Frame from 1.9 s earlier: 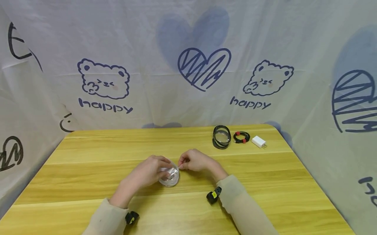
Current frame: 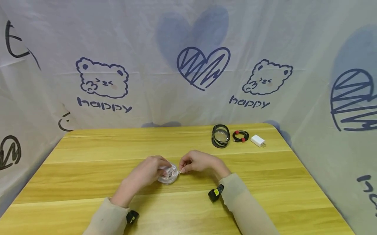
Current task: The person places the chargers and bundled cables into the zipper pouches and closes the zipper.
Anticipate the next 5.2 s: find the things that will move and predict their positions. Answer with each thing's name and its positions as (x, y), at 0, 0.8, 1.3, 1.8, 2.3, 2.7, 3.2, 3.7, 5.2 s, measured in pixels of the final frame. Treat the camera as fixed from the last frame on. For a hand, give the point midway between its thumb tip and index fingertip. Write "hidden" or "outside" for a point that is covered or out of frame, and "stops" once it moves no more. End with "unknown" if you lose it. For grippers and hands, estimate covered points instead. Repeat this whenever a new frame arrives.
right hand: (180, 169) (178, 163) (177, 161) (178, 163) (180, 166) (180, 164) stops

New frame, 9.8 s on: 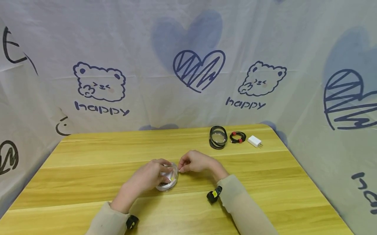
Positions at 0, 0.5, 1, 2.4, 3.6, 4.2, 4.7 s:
clear zipper pouch with white trim: (167, 177) (167, 176) (166, 176) (142, 156) (136, 150) (133, 150) (133, 150)
left hand: (171, 172) (171, 170) (166, 166) (142, 155) (139, 145) (160, 137) (182, 130)
right hand: (179, 168) (178, 164) (175, 165) (149, 151) (147, 142) (171, 134) (198, 129)

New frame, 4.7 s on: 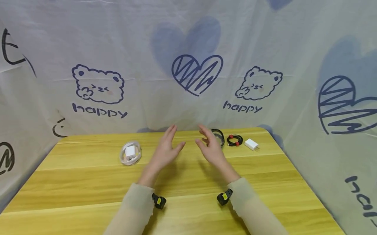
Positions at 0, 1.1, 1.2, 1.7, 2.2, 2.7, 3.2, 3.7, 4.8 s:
clear zipper pouch with black trim: (219, 138) (215, 139) (215, 139) (212, 142) (200, 151) (187, 164) (179, 175) stops
left hand: (180, 133) (208, 137) (209, 139) (209, 141) (196, 151) (183, 165) (175, 176) (181, 168) (186, 170)
right hand: (196, 131) (220, 133) (219, 133) (216, 137) (205, 145) (193, 156) (186, 167) (194, 157) (231, 135)

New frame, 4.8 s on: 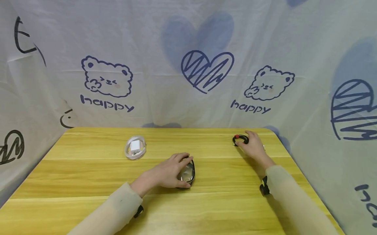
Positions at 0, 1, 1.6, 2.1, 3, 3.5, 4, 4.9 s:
clear zipper pouch with black trim: (186, 172) (184, 172) (182, 171) (181, 170) stops
coiled black cable with red ties: (240, 140) (238, 140) (231, 139) (222, 140) (198, 164) (193, 170) (194, 171) (188, 170)
left hand: (190, 168) (188, 167) (187, 165) (187, 164) (185, 162) (183, 162) stops
right hand: (237, 135) (233, 138) (226, 137) (217, 138) (193, 162) (189, 169) (189, 170) (184, 168)

